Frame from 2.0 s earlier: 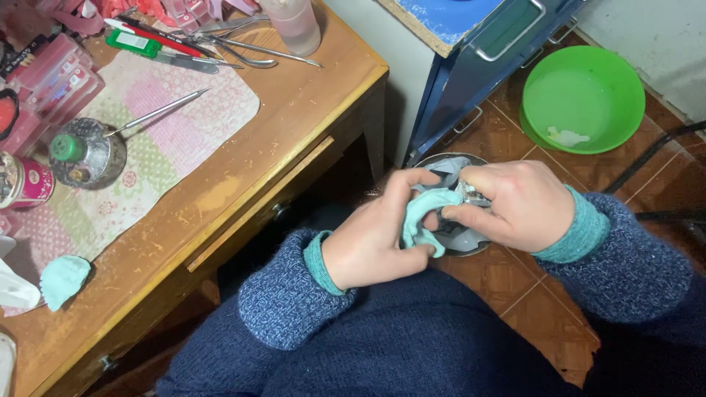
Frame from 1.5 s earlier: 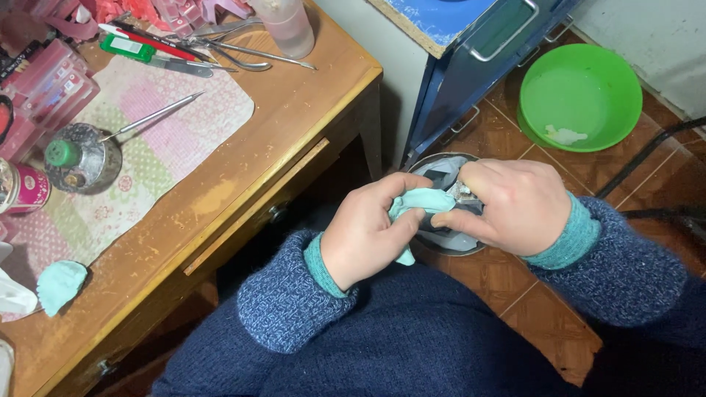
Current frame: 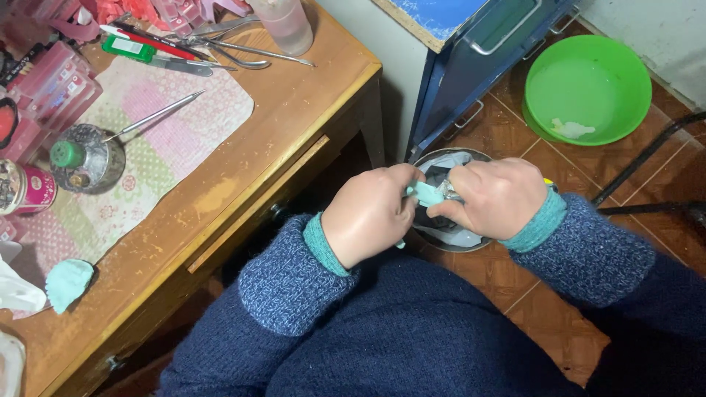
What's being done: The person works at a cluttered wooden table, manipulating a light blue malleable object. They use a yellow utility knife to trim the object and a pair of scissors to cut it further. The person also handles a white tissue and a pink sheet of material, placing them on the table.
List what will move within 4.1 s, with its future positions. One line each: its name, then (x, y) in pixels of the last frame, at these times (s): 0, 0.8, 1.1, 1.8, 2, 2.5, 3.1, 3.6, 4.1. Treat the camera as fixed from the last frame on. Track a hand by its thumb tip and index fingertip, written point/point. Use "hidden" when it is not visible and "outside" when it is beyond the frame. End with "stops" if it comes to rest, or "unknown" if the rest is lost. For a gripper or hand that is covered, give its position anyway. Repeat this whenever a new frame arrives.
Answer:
light blue U-shaped dental mold: (424, 195) (434, 207) (434, 195) (441, 195) (444, 198) (433, 189) (405, 180) (400, 210) (228, 308)
yellow utility knife: (455, 191) (460, 198) (462, 196) hidden hidden hidden (554, 175) (499, 185) hidden
left hand: (413, 199)/(418, 183) (422, 219)/(438, 194) (422, 204)/(432, 180) (436, 204)/(442, 175) (438, 207)/(445, 179) (434, 199)/(436, 173) (423, 207)/(418, 150) (414, 238)/(388, 135) (275, 300)/(227, 239)
right hand: (432, 211)/(467, 191) (441, 238)/(467, 196) (433, 216)/(469, 191) (443, 209)/(459, 200) (442, 211)/(463, 203) (438, 193)/(461, 191) (481, 174)/(483, 162) (506, 199)/(509, 177) (493, 213)/(486, 182)

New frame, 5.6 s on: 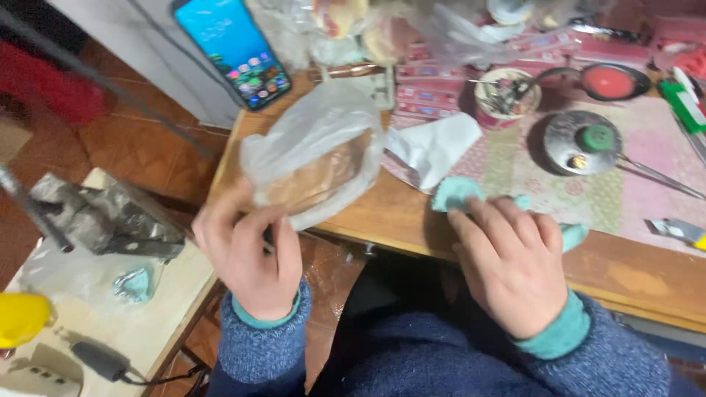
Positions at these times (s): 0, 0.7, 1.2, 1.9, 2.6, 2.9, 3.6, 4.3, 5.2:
light blue U-shaped dental mold: (557, 234) (537, 231) stops
small light blue half-round mold: (457, 194) (319, 215) (305, 152) stops
translucent plastic bag: (314, 160) (349, 154) (309, 173) (292, 175) stops
white handwritten paper note: (434, 147) (434, 147) (434, 147) (386, 220) (323, 265) (322, 276) (336, 264) (341, 265) (287, 250)
left hand: (286, 215)/(281, 203) (277, 206)/(280, 162) (260, 209)/(238, 145) (349, 270)/(322, 195) (304, 305)/(302, 285) (291, 308)/(292, 297) (306, 302)/(306, 294) (294, 294)/(296, 284) (275, 290)/(272, 271)
right hand: (465, 250)/(453, 210) (347, 238)/(327, 210) (342, 201)/(335, 185) (397, 250)/(404, 190) (363, 291)/(373, 237) (348, 305)/(374, 285) (362, 273)/(359, 278) (363, 275)/(336, 257) (334, 289)/(308, 271)

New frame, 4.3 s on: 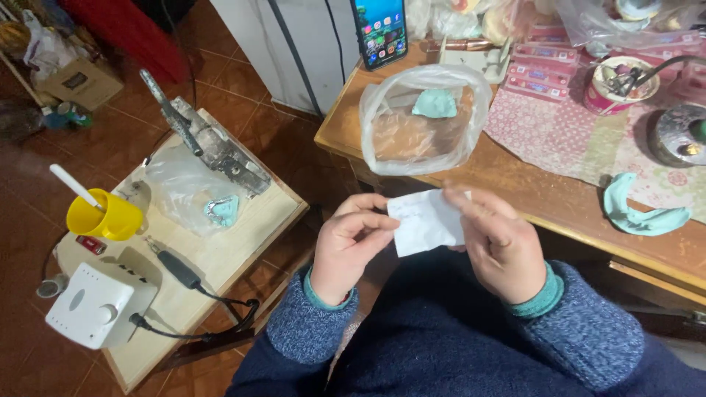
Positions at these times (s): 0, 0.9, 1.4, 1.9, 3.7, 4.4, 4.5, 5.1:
translucent plastic bag: (424, 119) (424, 119) (424, 119) (436, 99) (449, 105) stops
white handwritten paper note: (427, 221) (392, 193) (424, 125) stops
pink rounded base plate: hidden hidden hidden hidden outside (546, 217) (531, 207) (545, 165)
round metal alcohol burner: (682, 136) (682, 136) (682, 136) (682, 136) (682, 136) (676, 153) (672, 157) (677, 158)
green burner cap: (699, 129) (699, 129) (699, 129) (699, 129) hidden (680, 151) (676, 155) (700, 155)
left hand: (386, 233)/(392, 222) (368, 227)/(371, 208) (415, 140)/(403, 113) (436, 145)/(415, 115) (599, 293)/(620, 242) (545, 228)/(540, 211) (531, 219)/(526, 204) (545, 171)/(536, 138)
right hand: (463, 222)/(446, 198) (433, 230)/(420, 205) (531, 257)/(542, 223) outside outside (636, 177)/(700, 123) (636, 182)/(700, 125) (676, 168)/outside

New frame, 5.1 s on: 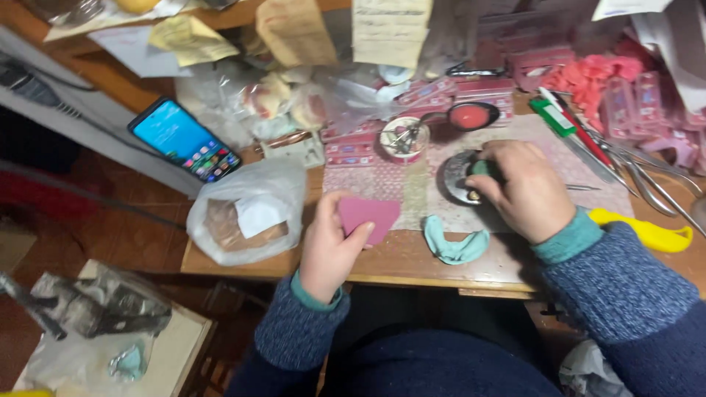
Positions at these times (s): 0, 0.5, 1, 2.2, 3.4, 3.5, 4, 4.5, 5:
yellow utility knife: (640, 229) (640, 229) (640, 229) (640, 229) (640, 229) (640, 229) (617, 213) outside (575, 319)
pink rounded base plate: (368, 217) (386, 218) (386, 218) (386, 218) (384, 241) (382, 243) (390, 192) (386, 187) (386, 187)
round metal alcohol burner: (463, 179) (486, 163) stops
green burner cap: (481, 169) (538, 158) (545, 140) stops
plastic bottle with nozzle: outside outside outside (560, 195) outside outside outside stops
wooden desk drawer: (507, 294) (507, 294) (507, 294) (507, 294) (507, 294) (507, 294) (507, 294) (551, 283) (549, 326)
left hand: (369, 223)/(353, 196) (383, 197)/(361, 174) (326, 64)/(317, 54) (393, 34)/(387, 7) (383, 269)/(389, 241) (370, 271)/(387, 251) (392, 229)/(397, 197) (568, 348)/(565, 282) outside/(568, 343)
right hand: (471, 185)/(484, 159) (543, 160)/(556, 138) (555, 203)/(564, 191) (536, 214)/(555, 182) outside outside (628, 235)/(630, 197) outside/(701, 304) (604, 327)/(608, 314)

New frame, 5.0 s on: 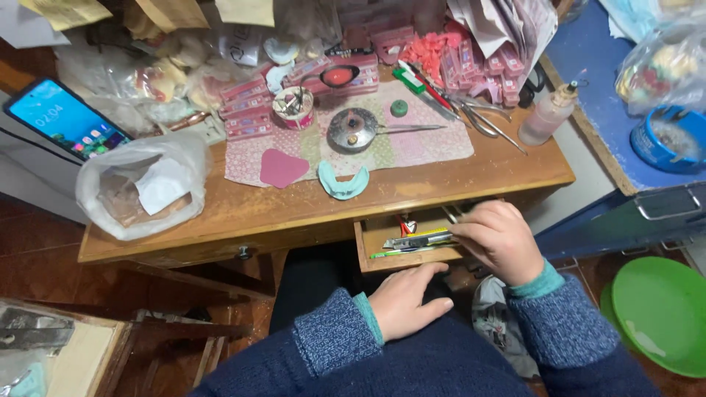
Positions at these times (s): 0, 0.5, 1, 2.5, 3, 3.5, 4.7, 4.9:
wooden desk drawer: (425, 256) (416, 210) stops
red wax sheet: hidden hidden hidden hidden hidden (494, 63) (277, 237) (277, 236)
white backing paper strip: hidden hidden hidden hidden hidden (533, 49) (288, 249) (284, 246)
left hand: (449, 307)/(444, 268) (412, 281)/(419, 232) (387, 283)/(417, 268) outside outside (454, 45)/(492, 32) (295, 250)/(301, 208) (291, 250)/(298, 208)
right hand: (456, 241)/(454, 229) (503, 134)/(507, 131) outside outside unknown

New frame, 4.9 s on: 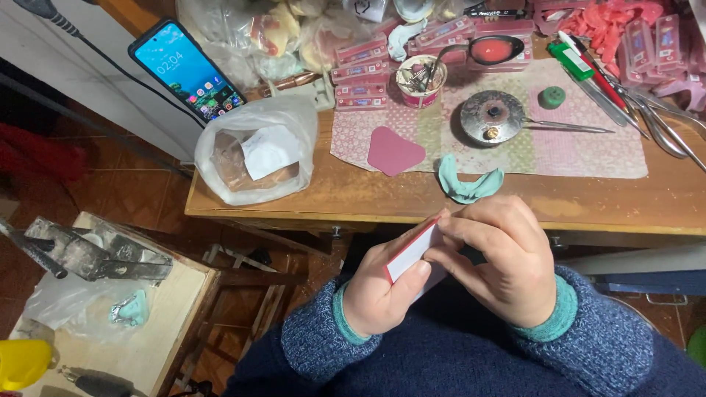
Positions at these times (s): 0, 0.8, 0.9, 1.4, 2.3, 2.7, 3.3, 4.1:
red wax sheet: (411, 245) (419, 265) (421, 265) (330, 214) (314, 216) (314, 217) (316, 219) (319, 213)
white backing paper strip: (419, 259) (435, 274) (452, 267) outside hidden hidden hidden hidden
left hand: (425, 264)/(437, 215) (442, 284)/(453, 236) (427, 283)/(448, 226) (323, 237)/(330, 177) (299, 235)/(318, 187) (302, 234)/(321, 188) (307, 235)/(327, 191) (322, 218)/(329, 184)
right hand: (430, 253)/(445, 219) (460, 271)/(482, 259) (485, 259)/(503, 250) outside outside outside outside outside

